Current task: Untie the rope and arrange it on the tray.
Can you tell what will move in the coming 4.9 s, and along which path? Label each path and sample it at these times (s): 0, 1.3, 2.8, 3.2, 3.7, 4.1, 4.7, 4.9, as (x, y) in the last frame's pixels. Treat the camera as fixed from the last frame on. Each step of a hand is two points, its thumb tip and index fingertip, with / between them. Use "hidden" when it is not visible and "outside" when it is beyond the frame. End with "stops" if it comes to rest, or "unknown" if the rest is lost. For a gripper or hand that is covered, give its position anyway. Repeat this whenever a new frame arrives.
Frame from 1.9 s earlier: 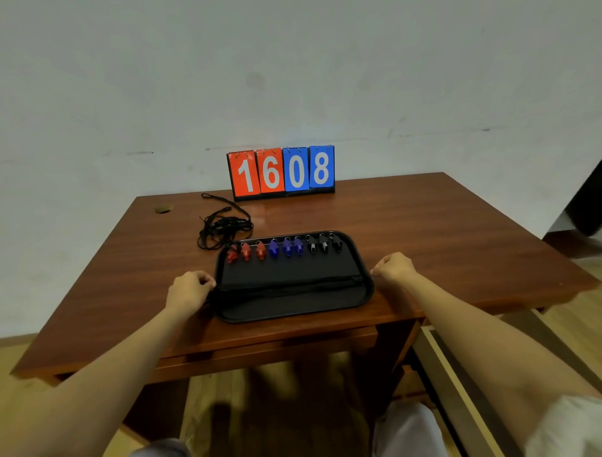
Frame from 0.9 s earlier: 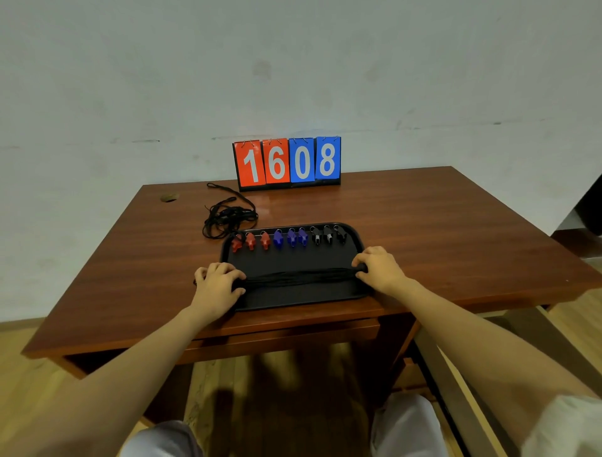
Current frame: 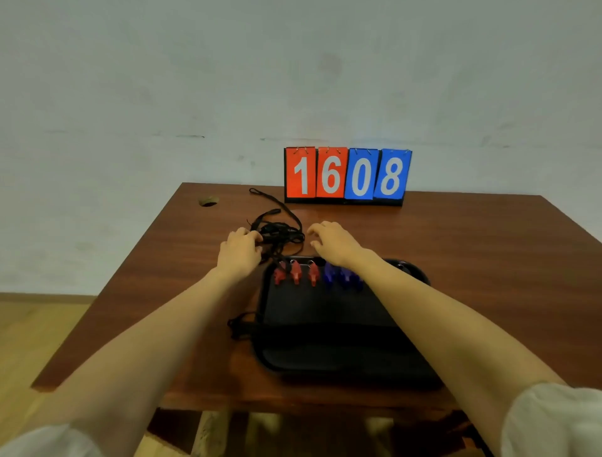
tangled bunch of black cords: (277, 235) (276, 229) (272, 230) stops
black lanyard cord: hidden (283, 188) (331, 171) (292, 162) (284, 161) (293, 145) (322, 146) (325, 155)
left hand: (258, 245)/(260, 237) (290, 192)/(286, 183) (283, 130)/(285, 136) (267, 138)/(268, 137) (272, 138)/(274, 126) (287, 181)/(282, 163) (259, 164)/(263, 176) (249, 156)/(256, 165)
right hand: (312, 240)/(307, 231) (286, 165)/(282, 176) (366, 126)/(361, 110) (294, 136)/(283, 153) (273, 150)/(273, 159) (308, 126)/(293, 134) (353, 145)/(340, 149) (346, 159)/(338, 171)

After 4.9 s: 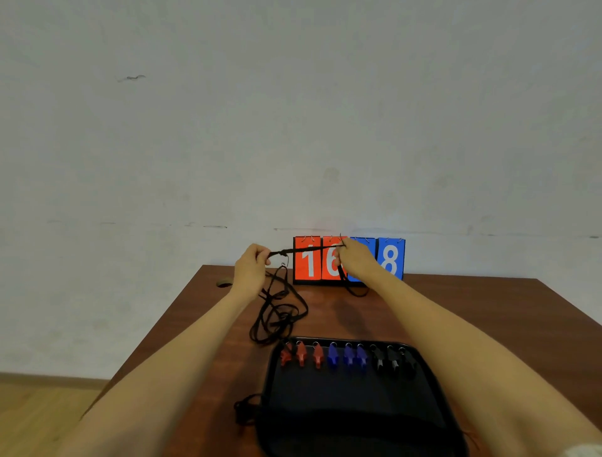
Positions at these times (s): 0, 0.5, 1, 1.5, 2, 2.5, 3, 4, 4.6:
tangled bunch of black cords: (277, 313) (281, 308) (277, 314) (280, 325) stops
black lanyard cord: (325, 248) (326, 261) (360, 263) (344, 276) (350, 310) (368, 381) (376, 438) (361, 451) (361, 451)
left hand: (264, 250)/(269, 256) (266, 230)/(273, 233) (262, 243)/(263, 241) (344, 279)/(335, 263) (278, 280)/(282, 279) (266, 351)/(267, 348) (261, 382)/(260, 391) (292, 405)/(297, 387) (298, 382)/(296, 361)
right hand: (342, 251)/(336, 261) (343, 266)/(343, 270) (369, 266)/(367, 266) (345, 271)/(344, 277) (410, 272)/(403, 269) (456, 348)/(456, 358) (467, 404)/(475, 418) (431, 419)/(428, 407) (359, 395)/(355, 374)

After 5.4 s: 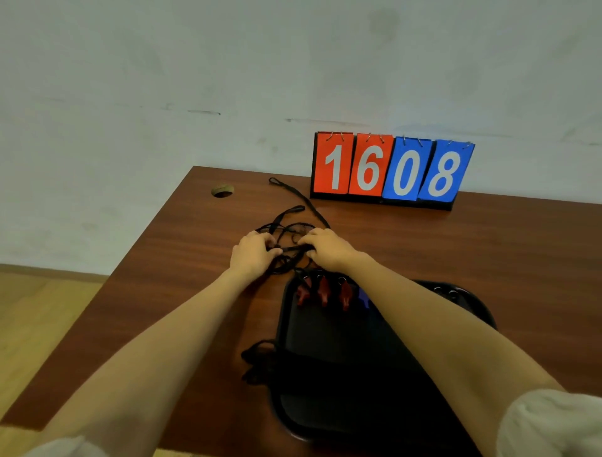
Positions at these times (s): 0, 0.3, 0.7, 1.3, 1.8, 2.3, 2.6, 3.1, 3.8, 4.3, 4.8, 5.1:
tangled bunch of black cords: (287, 247) (290, 244) (314, 239) (298, 247) (303, 258) (299, 262) (301, 261) (297, 257) (293, 249) stops
black lanyard cord: hidden (313, 246) (326, 198) (343, 138) (401, 130) (364, 160) (339, 151) (324, 166) (394, 191) (399, 235) (391, 272) (400, 325)
left hand: (280, 248)/(274, 243) (261, 229)/(257, 232) (329, 199)/(322, 192) (308, 140)/(307, 149) (309, 149)/(303, 155) (322, 140)/(321, 145) (331, 135)/(331, 145) (319, 155)/(323, 164) (294, 225)/(273, 176) (386, 211)/(387, 209) (274, 274)/(298, 254) (289, 314)/(290, 299)
right hand: (309, 249)/(298, 241) (327, 237)/(323, 236) (335, 184)/(326, 186) (448, 113)/(443, 126) (597, 91)/(581, 113) (414, 150)/(414, 118) (346, 144)/(338, 157) (326, 164)/(325, 176) (407, 157)/(400, 176) (407, 214)/(428, 223) (547, 267)/(540, 278) (545, 335)/(560, 353)

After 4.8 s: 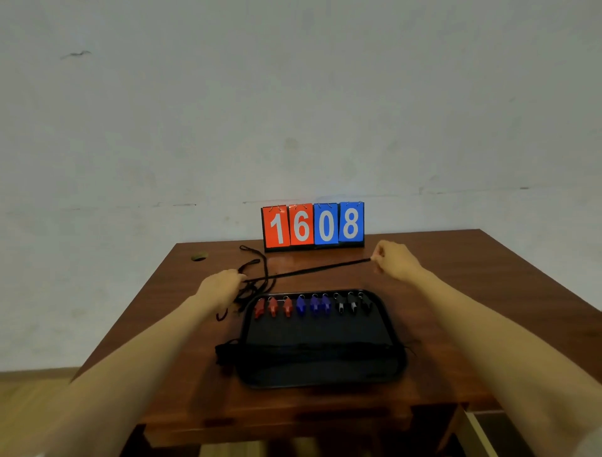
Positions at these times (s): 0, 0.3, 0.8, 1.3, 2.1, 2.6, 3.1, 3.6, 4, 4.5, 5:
black lanyard cord: (299, 272) (311, 305) (318, 343) (318, 343) (305, 345) hidden hidden hidden hidden hidden hidden
black lanyard cord: hidden hidden hidden hidden (267, 288) (267, 288) (262, 286) (256, 241) (251, 205) (289, 211) (313, 291)
left hand: (232, 285)/(247, 275) (244, 310)/(245, 304) (244, 330)/(243, 328) (246, 335)/(244, 331) (270, 332)/(266, 322) (239, 288)/(249, 283) (238, 289)/(241, 283) (256, 247)/(258, 253) (228, 226)/(229, 232) (212, 223)/(220, 226) (236, 290)/(230, 294)
right hand: (376, 254)/(376, 261) (392, 295)/(397, 301) (399, 337)/(404, 341) (395, 336)/(401, 342) (329, 331)/(327, 319) (285, 277)/(272, 275) (284, 276)/(284, 276) (266, 231)/(264, 233) (315, 166)/(310, 164) (364, 191)/(372, 200) (401, 277)/(400, 283)

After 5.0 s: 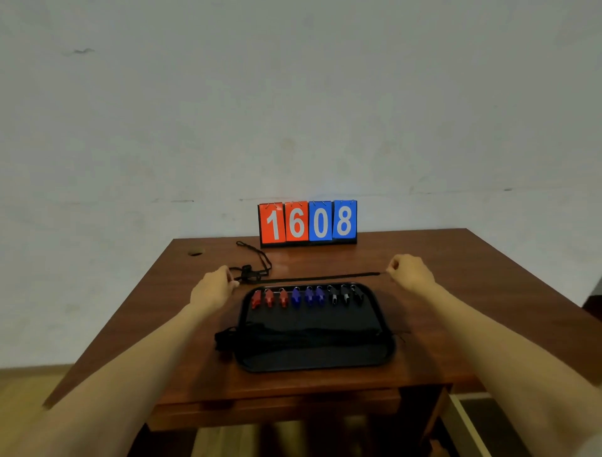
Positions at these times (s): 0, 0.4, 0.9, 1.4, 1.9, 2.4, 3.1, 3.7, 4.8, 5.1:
black lanyard cord: (309, 278) (310, 319) (314, 329) (313, 330) (306, 330) (306, 330) hidden hidden hidden hidden
black lanyard cord: (262, 254) (262, 254) (262, 254) (262, 254) (262, 254) (262, 254) (262, 254) (262, 252) (300, 205) (293, 186)
left hand: (235, 279)/(229, 283) (233, 311)/(232, 311) (232, 317)/(230, 319) (236, 324)/(234, 324) (267, 334)/(270, 321) (270, 314)/(272, 306) (219, 281)/(221, 269) (223, 288)/(220, 281) (299, 170)/(307, 173) (279, 192)/(277, 204)
right hand: (391, 268)/(389, 273) (398, 311)/(397, 317) (395, 321)/(397, 329) (388, 322)/(391, 328) (374, 324)/(366, 317) (323, 313)/(318, 309) (243, 276)/(234, 269) (269, 250)/(269, 250) (301, 129)/(299, 132) (343, 137)/(342, 140)

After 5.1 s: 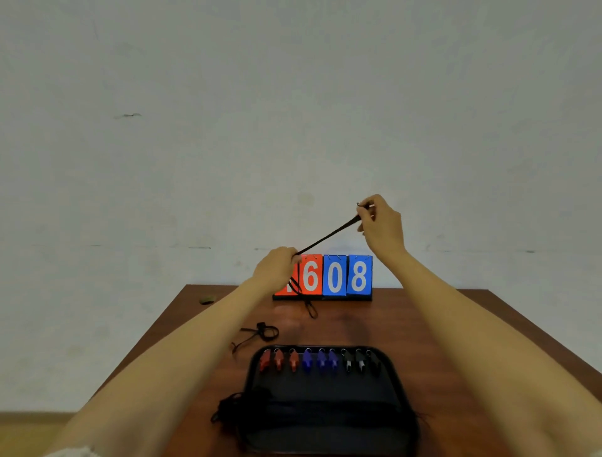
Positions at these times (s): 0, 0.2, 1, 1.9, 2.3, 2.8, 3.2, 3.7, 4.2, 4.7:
black lanyard cord: (310, 246) (307, 260) (325, 365) (322, 408) (322, 408) (312, 408) stops
left hand: (297, 253)/(294, 264) (279, 271)/(277, 276) (246, 370)/(258, 361) (234, 406)/(234, 408) (239, 410)/(235, 408) (265, 421)/(266, 391) (285, 430)/(291, 386) (263, 413)/(251, 388) (256, 409)/(237, 386) (263, 371)/(260, 358)
right hand: (363, 205)/(361, 206) (376, 231)/(373, 241) (405, 359)/(423, 366) (410, 418)/(427, 425) (408, 419)/(425, 427) (378, 418)/(377, 397) (345, 429)/(339, 394) (349, 426)/(341, 397) (346, 425)/(340, 396) (303, 376)/(299, 360)

